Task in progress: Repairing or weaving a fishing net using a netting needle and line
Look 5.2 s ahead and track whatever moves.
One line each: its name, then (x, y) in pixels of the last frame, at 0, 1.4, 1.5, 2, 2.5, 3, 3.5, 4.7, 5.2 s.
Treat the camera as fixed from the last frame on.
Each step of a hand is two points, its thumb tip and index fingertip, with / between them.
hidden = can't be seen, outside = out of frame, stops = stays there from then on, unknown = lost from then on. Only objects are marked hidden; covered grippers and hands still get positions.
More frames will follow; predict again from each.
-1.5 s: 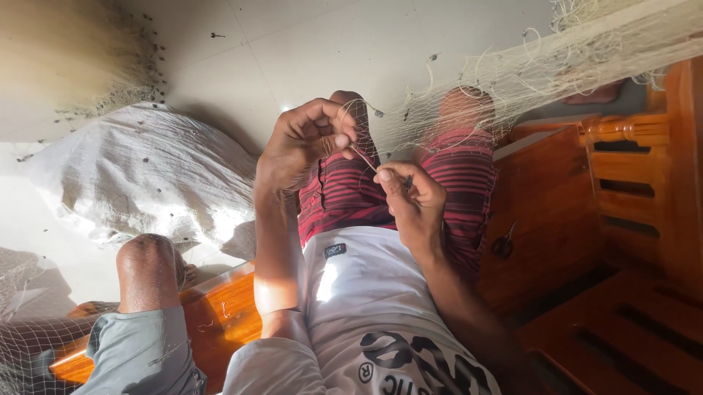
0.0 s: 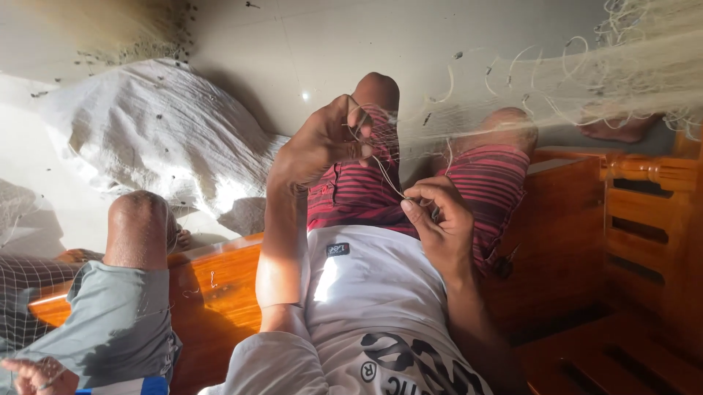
white fishing net with small weights: (538, 93) (550, 118) (545, 115) (547, 118) (542, 122) (556, 119) (614, 112) (649, 129) (677, 140)
dark netting needle: (435, 213) (393, 189) (393, 185) (393, 163) (389, 178) (396, 176) hidden (399, 211) (435, 229)
left hand: (372, 148)/(358, 123) (373, 149)/(380, 112) (375, 149)/(383, 111) (380, 150)/(388, 112) (379, 152)/(388, 116) (385, 149)/(394, 115) (399, 140)/(399, 118) (409, 139)/(423, 113) (427, 136)/(449, 111)
right hand: (402, 200)/(404, 194) (393, 193)/(402, 175) (412, 191)/(420, 167) (397, 171)/(383, 158) (391, 177)/(398, 174) (375, 187)/(372, 173) (398, 242)/(383, 246) (391, 223)/(382, 216) (421, 233)/(414, 227)

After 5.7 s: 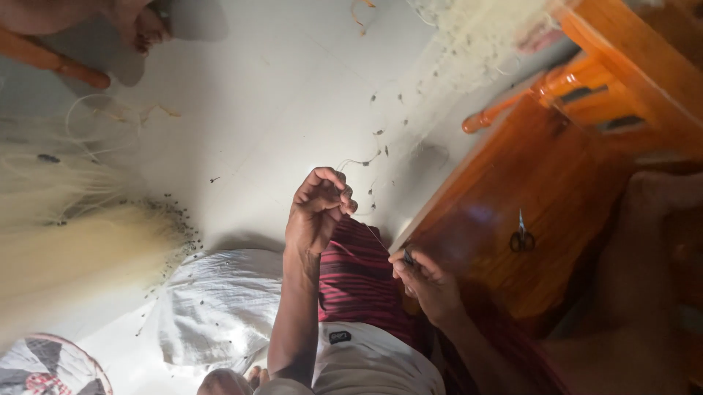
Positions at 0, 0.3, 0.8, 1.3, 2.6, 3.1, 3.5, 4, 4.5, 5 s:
white fishing net with small weights: (445, 71) (448, 121) (444, 156) (436, 157) (441, 134) (447, 142) (442, 145) (450, 152) (456, 149) (462, 150)
dark netting needle: (409, 257) (433, 236) (411, 234) (399, 221) (584, 220) hidden hidden hidden (391, 229) hidden
left hand: (338, 203)/(335, 182) (362, 214)/(367, 190) (367, 211)/(363, 184) (371, 208)/(377, 201) (382, 194)/(376, 186) (373, 209)/(363, 195) (382, 211)/(373, 198) (385, 216)/(378, 206) (389, 219)/(381, 211) (386, 221)/(379, 212)
right hand: (399, 267)/(393, 262) (419, 237)/(414, 229) (390, 237)/(389, 231) (395, 220)/(395, 223) (580, 239)/(580, 198) (449, 214)/(450, 202) (415, 196)/(409, 197) (405, 215)/(406, 217) (408, 223)/(395, 229) (388, 224)/(372, 226)

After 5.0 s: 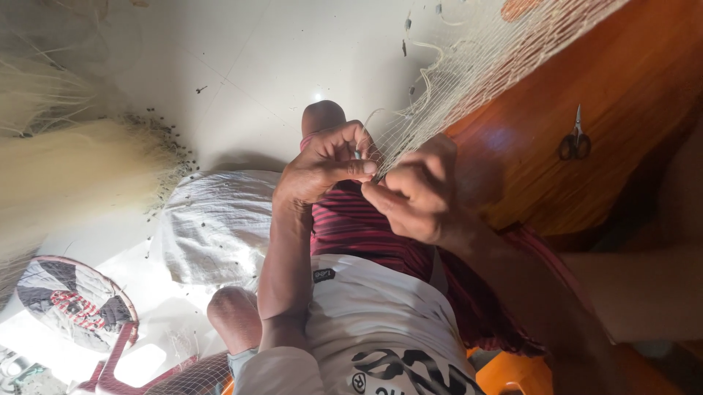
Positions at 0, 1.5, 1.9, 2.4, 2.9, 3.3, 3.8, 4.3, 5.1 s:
white fishing net with small weights: (472, 68) (422, 66) (425, 70) (419, 77) (423, 70) (441, 76) (413, 77) (433, 79) (420, 77)
dark netting needle: hidden hidden (584, 236) (417, 144) hidden hidden hidden hidden hidden
left hand: (376, 168)/(368, 158) (323, 169)/(313, 165) (334, 158)/(317, 147) (337, 162)/(326, 154) (346, 166)/(336, 158) (355, 173)/(348, 164) (340, 164)/(329, 162) (362, 187)/(342, 166) (362, 168)/(338, 163)
right hand: (373, 178)/(354, 181) (403, 159)/(391, 150) (572, 238)/(567, 227) (401, 142)/(390, 146) (383, 160)/(379, 167) (357, 198)/(351, 196) (325, 331)/(298, 319) (306, 290)/(279, 284) (394, 192)/(395, 173)

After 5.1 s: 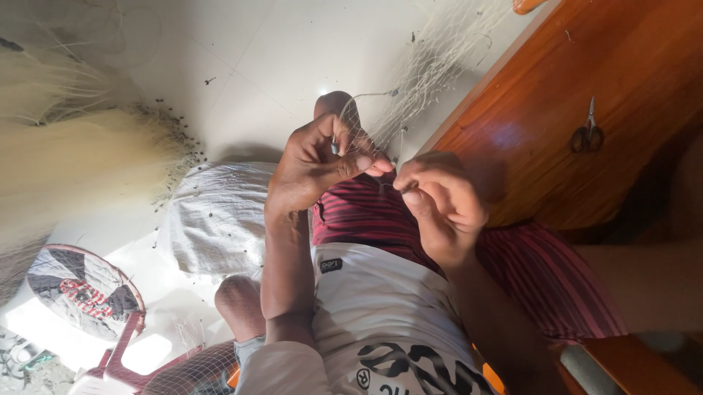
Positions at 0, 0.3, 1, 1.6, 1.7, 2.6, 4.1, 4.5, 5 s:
white fishing net with small weights: (434, 68) (438, 67) (431, 68) (441, 81) (445, 80) (463, 84) (462, 91) (415, 82) (424, 81)
dark netting needle: hidden (413, 162) (421, 200) (413, 194) (418, 201) hidden hidden hidden (433, 195)
left hand: (372, 162)/(347, 156) (372, 168)/(344, 161) (367, 161)/(347, 161) (361, 163)/(351, 159) (362, 163)/(352, 161) (369, 172)/(348, 169) (364, 182)/(347, 176) (344, 167)/(324, 162) (342, 166)/(316, 162)
right hand: (404, 186)/(406, 167) (400, 162)/(409, 153) (415, 233)/(406, 221) (397, 202)/(399, 190) (400, 202)/(398, 195) (399, 201)/(393, 202) (388, 201)/(379, 207) (416, 204)/(414, 196) (410, 196)/(408, 192)

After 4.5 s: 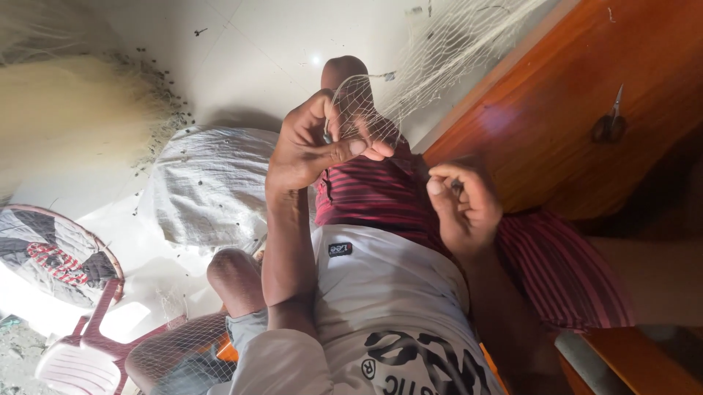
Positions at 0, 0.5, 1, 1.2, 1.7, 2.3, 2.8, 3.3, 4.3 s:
white fishing net with small weights: (445, 55) (458, 53) (447, 47) (450, 47) (460, 51) (479, 53) (487, 51) (462, 51) (474, 48)
dark netting needle: hidden (451, 182) (460, 154) (421, 130) (382, 155) (391, 158) hidden hidden (414, 160)
left hand: (358, 146)/(336, 140) (357, 145)/(330, 139) (352, 143)/(327, 136) (356, 148)/(328, 136) (374, 156)/(341, 141) (381, 157)/(355, 141) (378, 161)/(351, 145) (371, 153)/(344, 144) (364, 166)/(335, 155)
right hand: (431, 190)/(429, 182) (426, 181)/(424, 177) (457, 156)/(444, 136) (432, 126)/(414, 123) (395, 149)/(391, 155) (376, 186)/(376, 193) (432, 166)/(429, 170) (412, 153)/(392, 153) (395, 161)/(397, 154)

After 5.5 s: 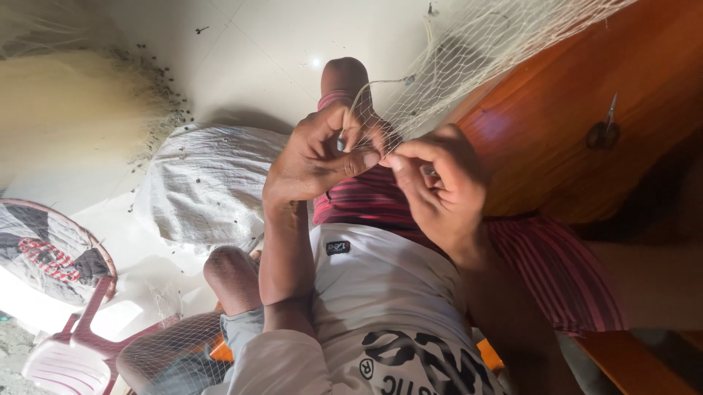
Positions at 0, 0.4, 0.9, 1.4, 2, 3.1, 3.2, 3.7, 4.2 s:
white fishing net with small weights: (472, 55) (481, 53) (488, 54) (498, 54) (506, 62) (498, 59) (494, 57) (486, 60) (453, 55)
dark netting needle: (428, 169) (419, 184) (421, 181) (472, 170) hidden (452, 141) (460, 143) (480, 185) (499, 171)
left hand: (385, 160)/(360, 151) (380, 168)/(356, 151) (397, 175)/(360, 151) (393, 163)/(362, 157) (392, 171)/(366, 158) (388, 170)/(360, 163) (389, 170)/(362, 161) (382, 169)/(355, 159) (362, 155)/(340, 143)
right hand: (396, 153)/(398, 147) (400, 148)/(391, 150) (403, 149)/(404, 149) (430, 168)/(434, 141) (476, 189)/(479, 190) (416, 152)/(422, 151) (424, 148)/(428, 149) (433, 177)/(432, 168) (457, 174)/(462, 153)

